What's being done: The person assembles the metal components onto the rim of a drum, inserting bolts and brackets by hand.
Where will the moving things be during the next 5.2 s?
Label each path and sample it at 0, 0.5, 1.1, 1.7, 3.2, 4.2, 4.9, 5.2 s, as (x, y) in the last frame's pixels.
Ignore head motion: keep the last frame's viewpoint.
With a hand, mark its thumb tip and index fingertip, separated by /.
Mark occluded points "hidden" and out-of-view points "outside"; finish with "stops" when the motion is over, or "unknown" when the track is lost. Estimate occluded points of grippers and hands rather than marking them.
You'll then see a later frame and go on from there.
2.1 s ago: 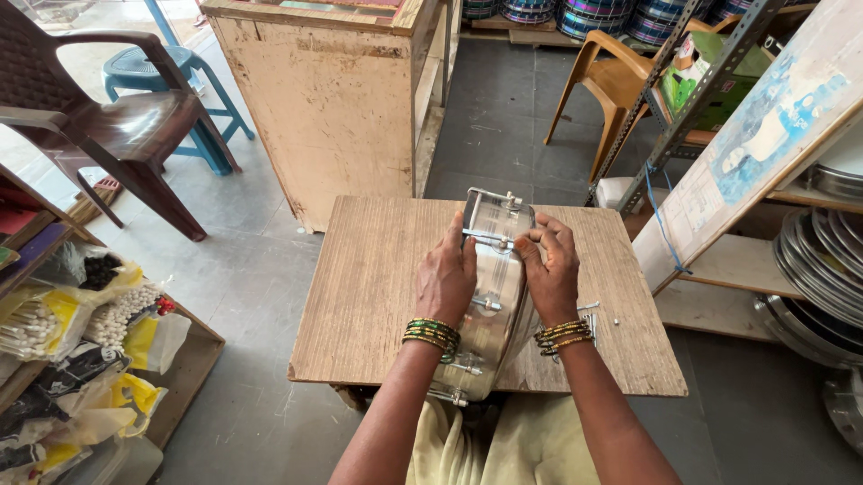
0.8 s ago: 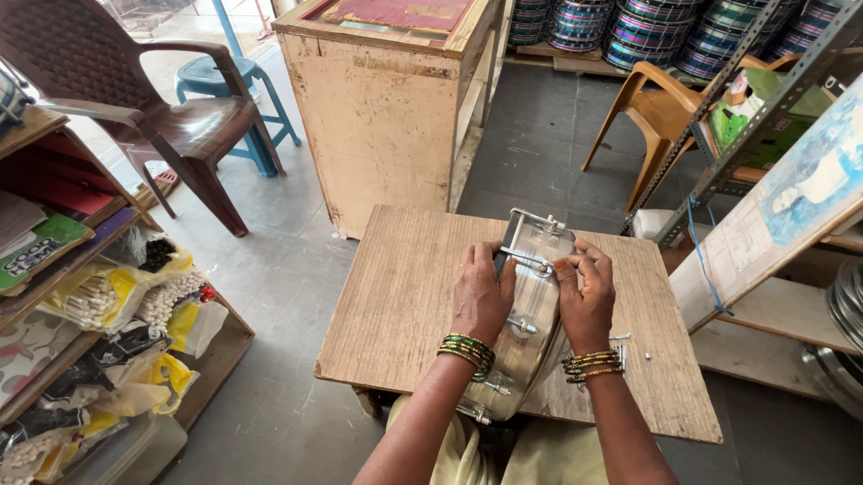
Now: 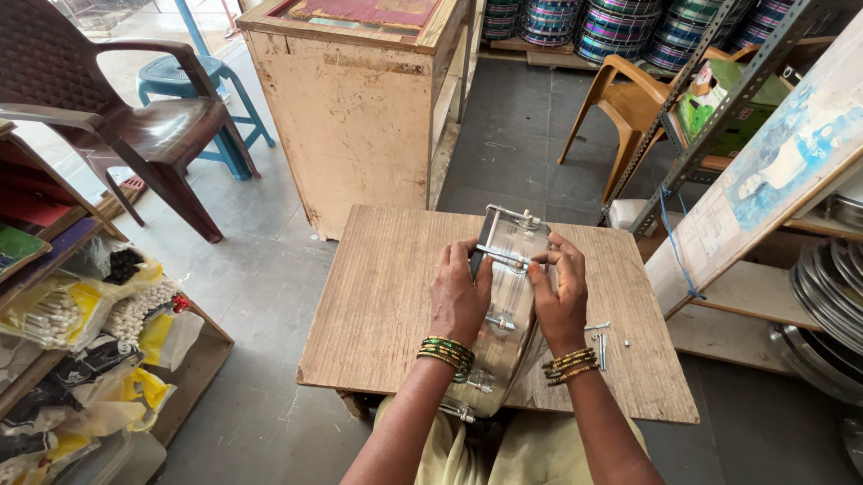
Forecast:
left hand: (487, 258)/(475, 242) (486, 262)/(474, 244) (488, 266)/(476, 248) (487, 267)/(475, 248) (489, 271)/(476, 253) stops
right hand: (532, 261)/(536, 261) (535, 262)/(535, 261) (535, 267)/(536, 267) (533, 266)/(538, 265) (529, 278)/(536, 272) stops

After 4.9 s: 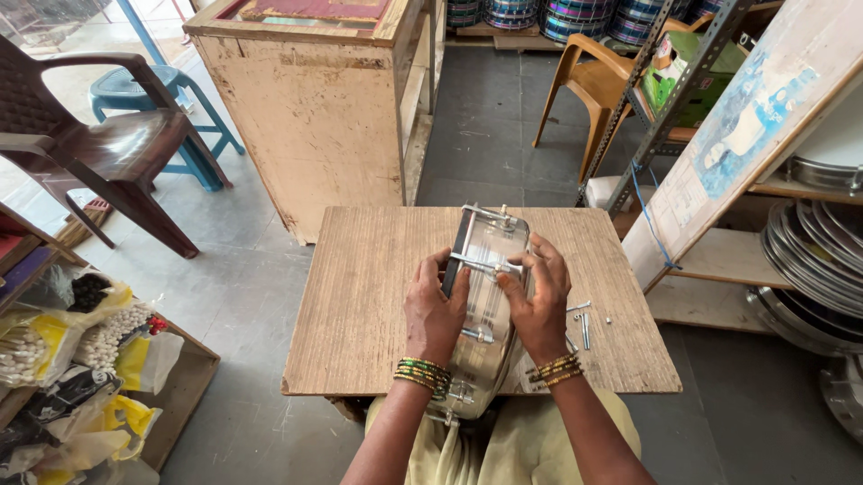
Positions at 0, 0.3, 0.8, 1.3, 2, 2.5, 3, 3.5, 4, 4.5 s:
shiny metal drum: (481, 313) (482, 314) (470, 312) (471, 310) (470, 312) (475, 319) (468, 328) (445, 349) (455, 364) (462, 320)
left hand: (465, 271)/(447, 252) (465, 272)/(447, 253) (452, 270)/(434, 246) (450, 268)/(434, 244) (451, 285)/(438, 258) (450, 299)/(438, 276) (488, 230)/(454, 226) (418, 264)/(407, 270) (419, 328)/(400, 302) (413, 316)/(405, 305)
right hand: (499, 271)/(510, 263) (500, 271)/(508, 267) (487, 274)/(496, 265) (484, 270)/(491, 262) (486, 286)/(493, 276) (487, 299)/(493, 289) (483, 312)/(486, 301) (527, 342)/(516, 346) (493, 386)/(468, 396) (502, 328)/(472, 331)

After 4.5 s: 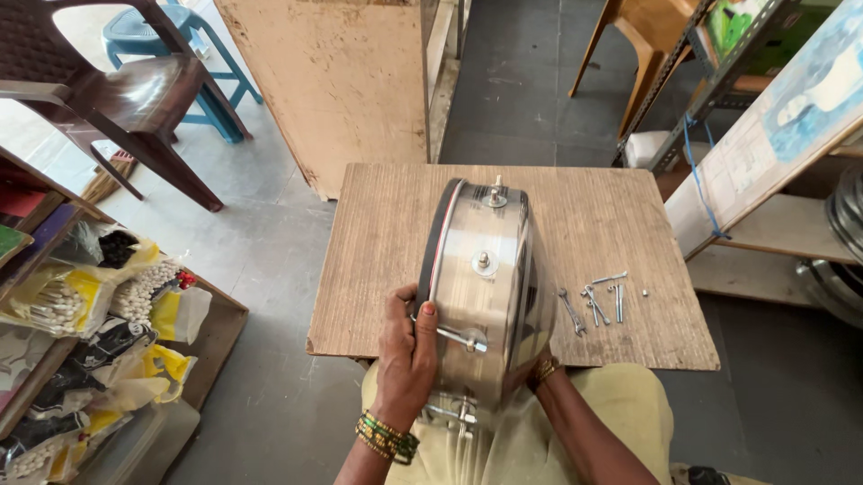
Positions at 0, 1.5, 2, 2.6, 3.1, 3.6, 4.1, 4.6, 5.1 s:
shiny metal drum: (483, 299) (484, 267) (483, 268) (482, 269) (483, 270) (482, 269) (485, 268) (482, 277) (485, 277)
left hand: (430, 304)/(422, 289) (462, 260)/(434, 231) (460, 265)/(434, 235) (458, 263)/(434, 234) (459, 266)/(435, 236) (459, 264)/(433, 237) (460, 262)/(438, 235) (457, 262)/(433, 234) (458, 258)/(432, 221)
right hand: (525, 304)/(493, 305) (499, 251)/(505, 235) (502, 250)/(510, 236) (498, 246)/(506, 239) (502, 251)/(508, 242) (499, 246)/(505, 239) stops

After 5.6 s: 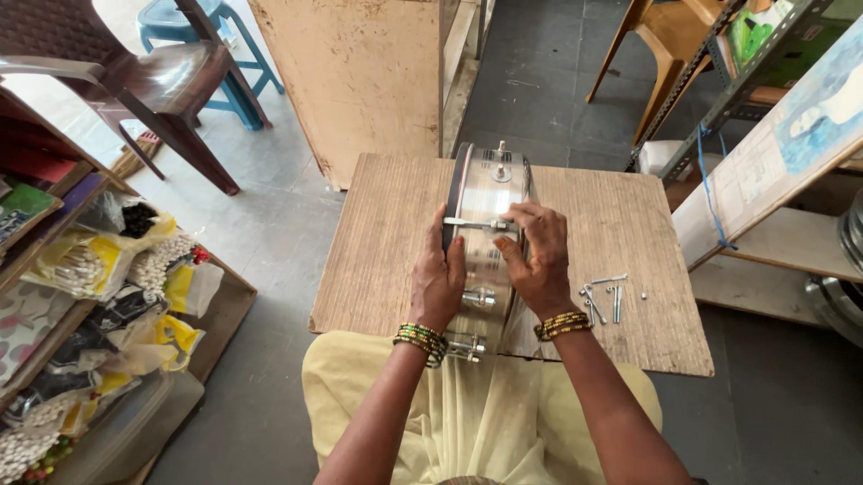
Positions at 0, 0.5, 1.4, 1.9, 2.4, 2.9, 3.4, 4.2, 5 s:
shiny metal drum: (484, 252) (484, 246) (491, 251) (492, 242) (506, 249) (517, 243) (507, 247) (495, 274) (491, 272)
silver hook bolt: (619, 304) (619, 304) (619, 304) (619, 304) (619, 304) (619, 304) (622, 278) (499, 211) (493, 223)
left hand: (458, 239)/(438, 203) (458, 238)/(438, 201) (469, 202)/(463, 181) (471, 202)/(461, 182) (479, 210)/(471, 189) (486, 224)/(476, 200) (478, 224)/(468, 201) (486, 232)/(478, 207) (487, 236)/(462, 193)
right hand: (495, 233)/(505, 215) (495, 225)/(500, 214) (494, 268)/(500, 258) (493, 272)/(504, 261) (607, 263)/(600, 254) (615, 282)/(623, 275) (615, 275)/(624, 274) (494, 191)/(481, 164) (497, 225)/(474, 194)

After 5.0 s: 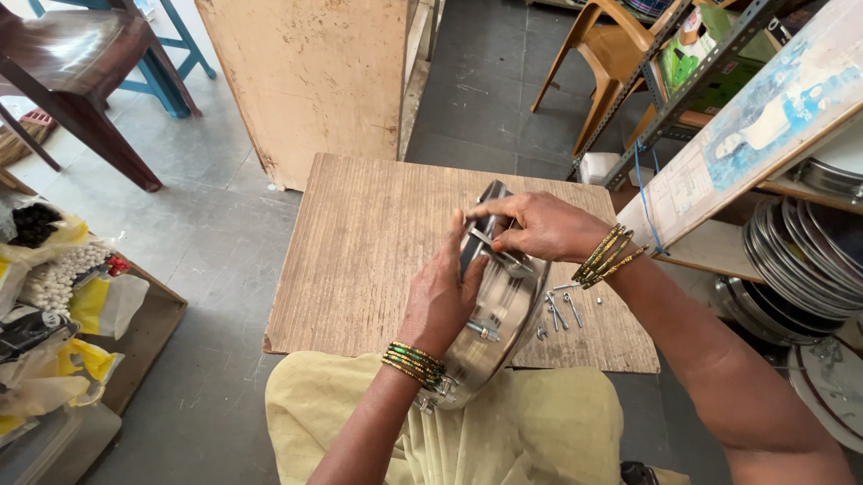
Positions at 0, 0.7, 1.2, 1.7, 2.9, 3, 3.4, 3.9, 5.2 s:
shiny metal drum: (488, 296) (495, 277) (497, 269) (500, 272) (489, 290) stops
silver hook bolt: (496, 248) (514, 227) (514, 218) (525, 215) (499, 242) (499, 240) (501, 243) (508, 242) (509, 245)
small silver nut: (599, 300) (599, 300) (605, 297) (602, 276) (527, 252) (525, 251) (528, 254) stops
left hand: (483, 259)/(456, 214) (468, 245)/(454, 204) (471, 236)/(453, 203) (476, 234)/(456, 202) (474, 252)/(449, 214) stops
right hand: (494, 248)/(468, 214) (625, 285)/(629, 280) (604, 302)/(602, 299) (596, 278)/(599, 270) (523, 259)/(531, 245) (522, 257)/(528, 245) (528, 249)/(530, 243) (532, 259)/(542, 249) (527, 261)/(534, 252)

